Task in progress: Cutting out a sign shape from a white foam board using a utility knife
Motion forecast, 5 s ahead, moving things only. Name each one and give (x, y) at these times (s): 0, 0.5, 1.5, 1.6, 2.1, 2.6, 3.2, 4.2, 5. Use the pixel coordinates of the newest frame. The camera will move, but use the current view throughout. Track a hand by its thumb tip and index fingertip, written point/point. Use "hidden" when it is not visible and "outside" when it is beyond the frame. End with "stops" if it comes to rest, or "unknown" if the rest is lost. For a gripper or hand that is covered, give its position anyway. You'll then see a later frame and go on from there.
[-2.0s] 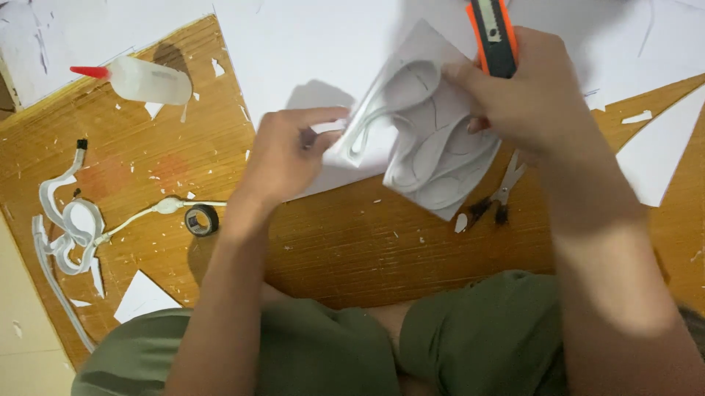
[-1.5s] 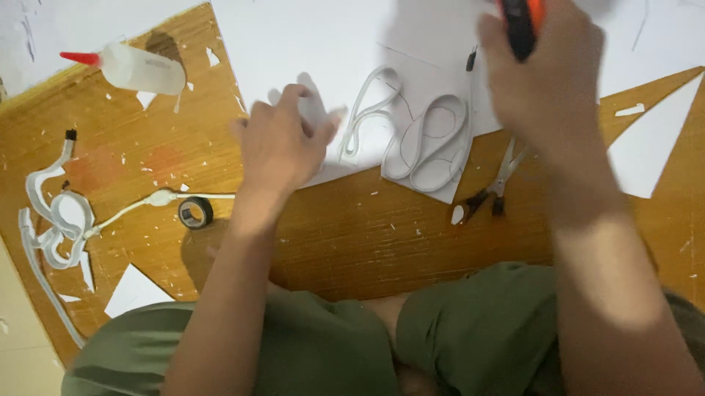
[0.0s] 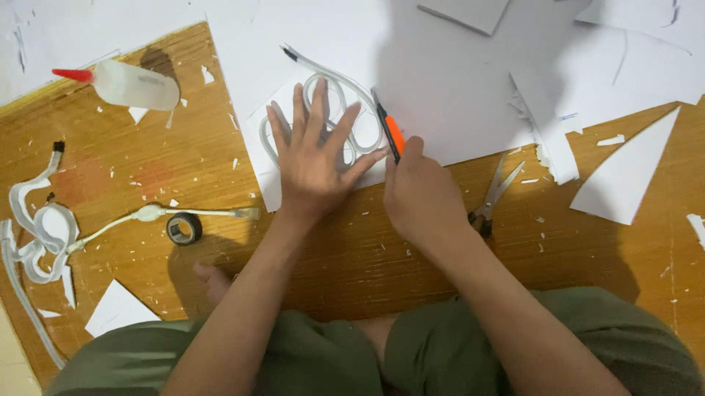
orange and black utility knife: (393, 136) (394, 136) (399, 131) (396, 129) (392, 137) (405, 155) (413, 174) (404, 116) (390, 129)
left hand: (385, 148)/(356, 102) (373, 148)/(360, 105) (373, 145)/(361, 101) (375, 146)/(363, 102) (374, 145)/(361, 103) (368, 143)/(359, 98) stops
right hand: (390, 162)/(409, 162) (395, 173)/(406, 162) (396, 156)/(408, 154) (395, 159)/(405, 155) (405, 175)/(410, 160) (413, 197)/(419, 181) (422, 212)/(429, 199) (401, 135)/(404, 136) (391, 160)/(398, 155)

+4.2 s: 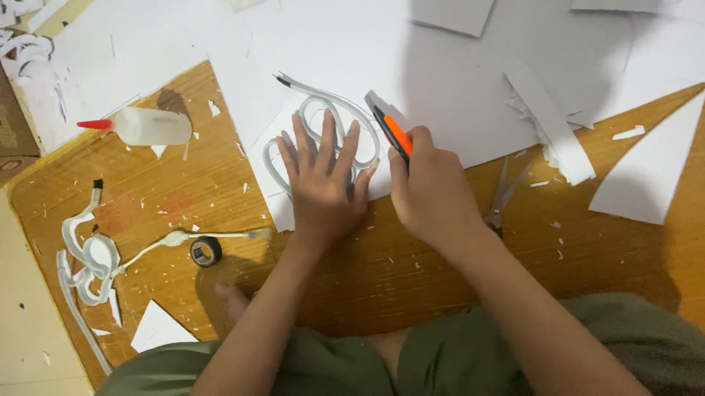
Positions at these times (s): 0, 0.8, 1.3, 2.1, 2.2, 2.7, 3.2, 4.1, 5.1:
white foam board with looped neon strip: (324, 145) (323, 145) (322, 146) (329, 148) (329, 149) (336, 156) (328, 144) (324, 135) (321, 137)
orange and black utility knife: (398, 136) (394, 145) (405, 162) (421, 239) (419, 260) (415, 290) stops
small triangular foam offcut: hidden hidden hidden hidden hidden (407, 160) (400, 158) (388, 150) hidden
left hand: (373, 163)/(358, 123) (370, 163)/(362, 120) (369, 161)/(359, 119) (368, 166)/(364, 128) (367, 165)/(369, 134) (396, 187)/(384, 154) (392, 177)/(374, 136) (347, 160)/(356, 124) (339, 174)/(354, 128)
right hand: (399, 155)/(405, 154) (394, 178)/(403, 171) (411, 207)/(418, 192) (424, 262)/(447, 268) (423, 235)/(441, 246) (405, 144)/(417, 143) (395, 138)/(389, 147) (380, 127)/(359, 150) (388, 125)/(389, 147)

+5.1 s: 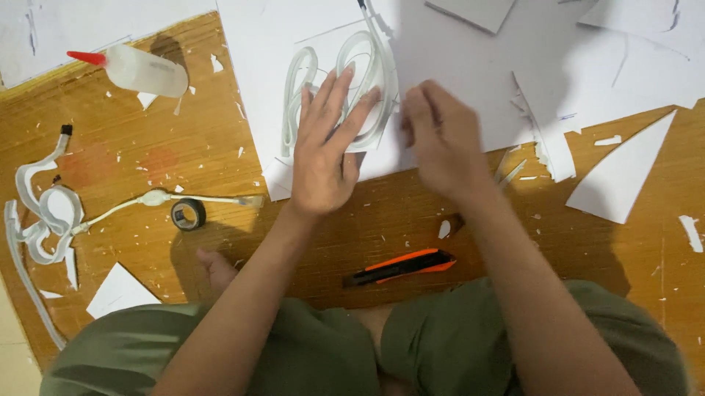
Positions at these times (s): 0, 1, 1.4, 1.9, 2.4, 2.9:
white foam board with looped neon strip: (336, 99) (329, 109) (305, 126) (318, 123) (308, 148) (348, 180)
orange and black utility knife: (401, 266) (401, 266) (401, 266) (398, 276) (431, 144) (432, 124)
left hand: (346, 142)/(374, 93) (357, 132)/(371, 87) (340, 200)/(329, 136) (368, 163)/(290, 89) (342, 162)/(252, 118) (310, 158)/(269, 105)
right hand: (412, 94)/(407, 118) (471, 75)/(457, 105) (416, 160)/(430, 176) (375, 271)/(377, 261) (407, 154)/(414, 171) (401, 157)/(425, 151)

